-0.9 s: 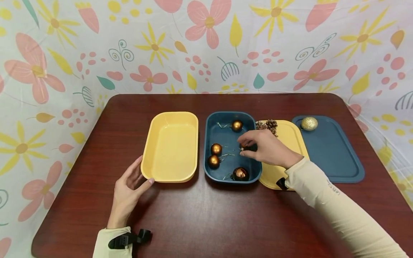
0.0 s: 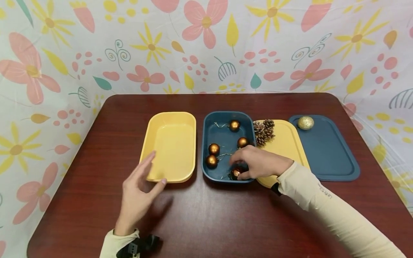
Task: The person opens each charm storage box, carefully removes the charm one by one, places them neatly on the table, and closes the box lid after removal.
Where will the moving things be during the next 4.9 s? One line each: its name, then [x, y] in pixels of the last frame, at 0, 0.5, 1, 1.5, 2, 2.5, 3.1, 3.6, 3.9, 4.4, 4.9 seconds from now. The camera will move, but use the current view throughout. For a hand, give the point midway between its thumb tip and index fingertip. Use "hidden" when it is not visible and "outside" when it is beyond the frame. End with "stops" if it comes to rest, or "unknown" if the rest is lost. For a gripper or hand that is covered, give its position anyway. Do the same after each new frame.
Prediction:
large shiny bronze ball ornament: [237, 174] [238, 171] [238, 170] [237, 167] [240, 157] [245, 150] [262, 139] [276, 132] [285, 128] [305, 124] [321, 123]
left hand: [169, 167] [211, 169] [217, 169] stops
right hand: [240, 173] [240, 175] [240, 174] [240, 170] [243, 160] [250, 151] [267, 139] [280, 132] [291, 128] [312, 123] [326, 122]

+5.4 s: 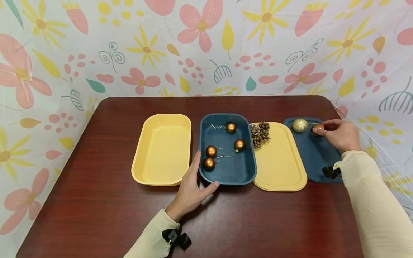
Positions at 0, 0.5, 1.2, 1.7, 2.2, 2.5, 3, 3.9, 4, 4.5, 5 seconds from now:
right hand: [326, 127] [325, 127] [328, 124] [328, 113] [299, 105] [279, 111] [256, 129] [241, 140] [240, 140] [239, 143] [244, 147]

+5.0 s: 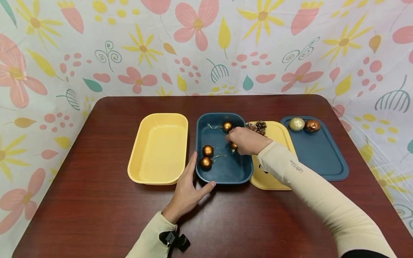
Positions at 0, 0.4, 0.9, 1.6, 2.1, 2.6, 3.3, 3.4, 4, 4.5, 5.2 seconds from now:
small copper ball ornament: [235, 145] [233, 144] [231, 144] [230, 139] [233, 131] [238, 123] [266, 112] [270, 111] [290, 111] [298, 122] [300, 131]
right hand: [240, 146] [240, 147] [238, 148] [236, 144] [236, 134] [241, 125] [269, 114] [273, 112] [294, 111] [303, 121] [304, 130]

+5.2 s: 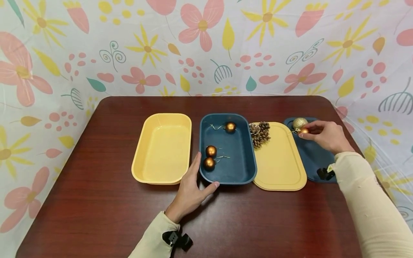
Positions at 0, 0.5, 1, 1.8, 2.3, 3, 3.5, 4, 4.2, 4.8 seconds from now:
right hand: [307, 131] [306, 135] [307, 135] [307, 135] [308, 129] [277, 122] [259, 120] [248, 119] [243, 120] [236, 120]

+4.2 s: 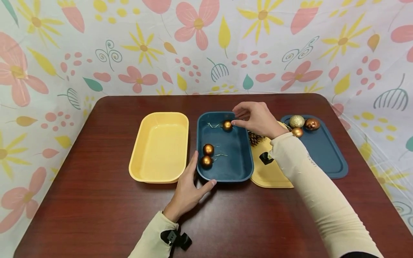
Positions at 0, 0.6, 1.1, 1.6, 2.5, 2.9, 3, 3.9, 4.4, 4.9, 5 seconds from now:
small copper ball ornament: [227, 125] [227, 125] [227, 125] [227, 124] [220, 127] [219, 127] [219, 127] [220, 126] [220, 125] [219, 120] [220, 120]
right hand: [239, 118] [233, 118] [231, 119] [233, 123] [230, 132] [227, 132] [227, 132] [225, 130] [225, 127] [225, 122] [226, 121]

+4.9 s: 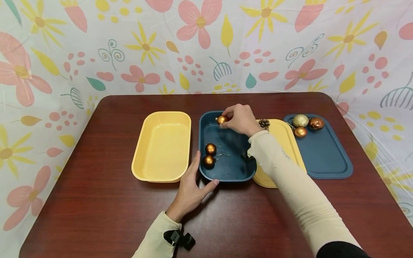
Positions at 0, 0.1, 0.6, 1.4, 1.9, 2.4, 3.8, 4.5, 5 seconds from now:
small copper ball ornament: [221, 120] [223, 120] [228, 119] [246, 119] [262, 118] [279, 113] [321, 124] [319, 134] [316, 135]
right hand: [228, 121] [228, 121] [234, 120] [253, 120] [269, 119] [285, 115] [327, 125] [325, 135] [323, 136]

